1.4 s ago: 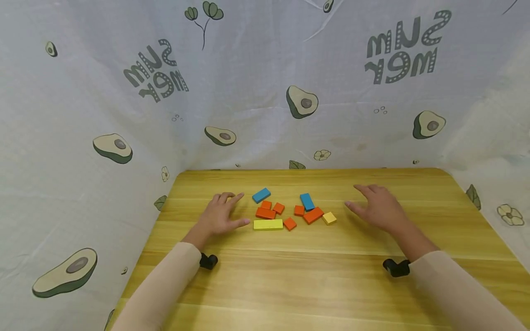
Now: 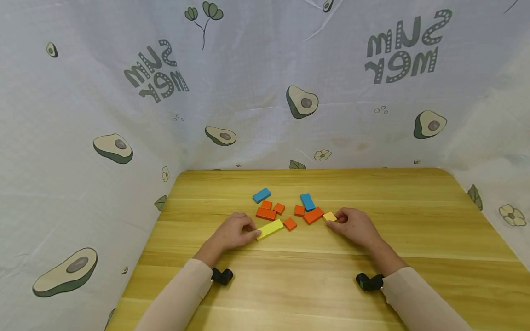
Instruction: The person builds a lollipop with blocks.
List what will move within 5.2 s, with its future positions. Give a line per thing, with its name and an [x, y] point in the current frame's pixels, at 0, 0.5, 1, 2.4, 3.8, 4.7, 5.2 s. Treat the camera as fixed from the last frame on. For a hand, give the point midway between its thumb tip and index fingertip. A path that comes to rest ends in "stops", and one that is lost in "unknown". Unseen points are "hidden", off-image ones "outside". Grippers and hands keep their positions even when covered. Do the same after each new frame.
long yellow block: [270, 229] [270, 233] [271, 238] [297, 247] stops
small yellow square block: [330, 217] [329, 217] [329, 217] [328, 218] [320, 228] [298, 225] [294, 225]
left hand: [267, 235] [280, 238] [284, 241] [307, 250] stops
right hand: [341, 223] [341, 223] [341, 223] [340, 222] [334, 232] [312, 230] [309, 227]

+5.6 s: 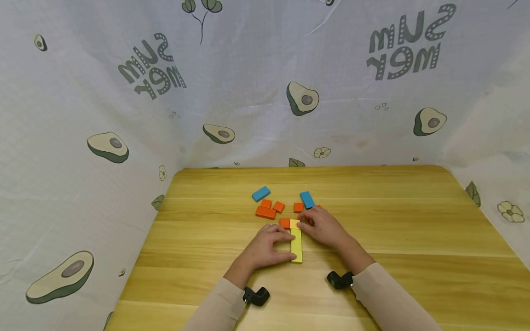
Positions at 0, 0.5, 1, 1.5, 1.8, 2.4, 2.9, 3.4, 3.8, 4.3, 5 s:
blue rectangular block: [307, 200] [307, 200] [307, 200] [307, 200] [307, 200] [307, 199] [310, 198] [304, 202] [298, 214] [292, 215] [293, 215]
left hand: [306, 248] [307, 250] [307, 250] [307, 248] [305, 239] stops
right hand: [308, 225] [308, 226] [308, 226] [308, 226] [308, 224] [321, 206] [323, 205] [320, 210] [314, 218] [309, 218] [309, 219]

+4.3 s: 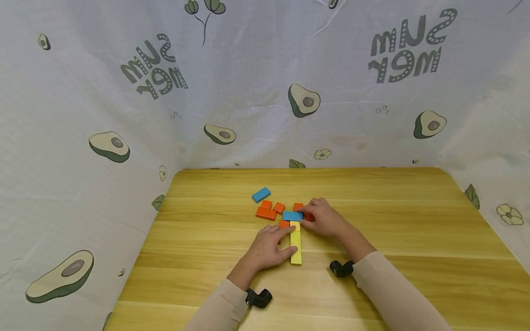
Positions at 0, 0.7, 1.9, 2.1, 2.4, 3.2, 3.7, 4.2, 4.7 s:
right hand: [310, 219] [310, 221] [310, 221] [310, 221] [310, 221] [311, 206] [307, 205] [301, 206] [301, 207]

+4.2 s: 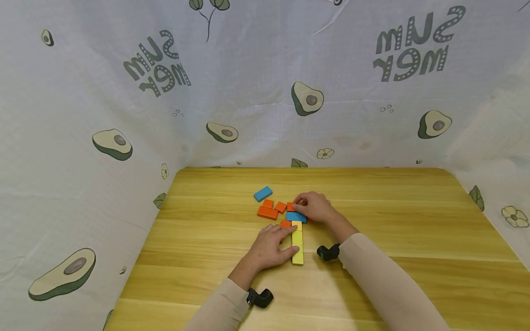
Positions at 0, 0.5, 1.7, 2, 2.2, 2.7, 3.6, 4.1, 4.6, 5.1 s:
left hand: [308, 239] [308, 240] [308, 239] [308, 239] [308, 240] [307, 239] [302, 232] [295, 228] stops
right hand: [303, 206] [303, 207] [310, 217] [316, 219] [315, 217] [313, 218] [321, 214] [322, 214] [319, 216] [316, 220]

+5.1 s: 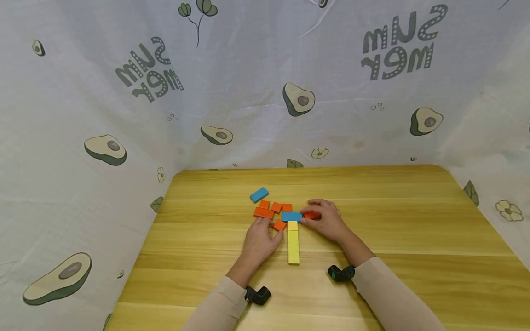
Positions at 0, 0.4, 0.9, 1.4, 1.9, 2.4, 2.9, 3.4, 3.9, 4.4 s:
small orange square block: [280, 225] [281, 213] [296, 198] [296, 200] stops
left hand: [288, 230] [289, 219] [305, 199] [305, 198] [306, 201] [302, 207] [308, 233] [303, 229] stops
right hand: [311, 218] [312, 218] [311, 218] [312, 217] [311, 218] [312, 221] [312, 221] [308, 214] [308, 214] [308, 203]

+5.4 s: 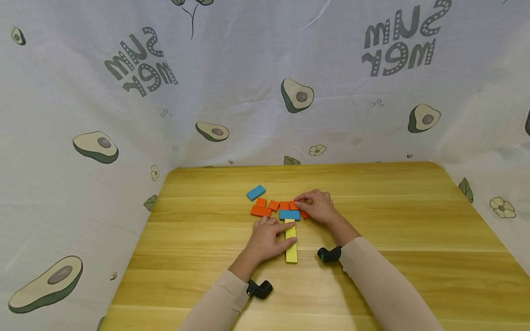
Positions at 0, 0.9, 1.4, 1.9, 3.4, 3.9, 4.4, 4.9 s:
orange rectangular block: [306, 215] [306, 215] [312, 211] [308, 204] [303, 202] stops
small orange square block: [273, 205] [273, 205] [273, 205] [273, 205] [273, 205] [273, 205] [271, 207] [266, 197]
left hand: [306, 232] [306, 232] [306, 233] [305, 232] [304, 231] [290, 215] [285, 206] [275, 201]
right hand: [306, 204] [315, 197] [325, 211] [320, 200] [316, 197] stops

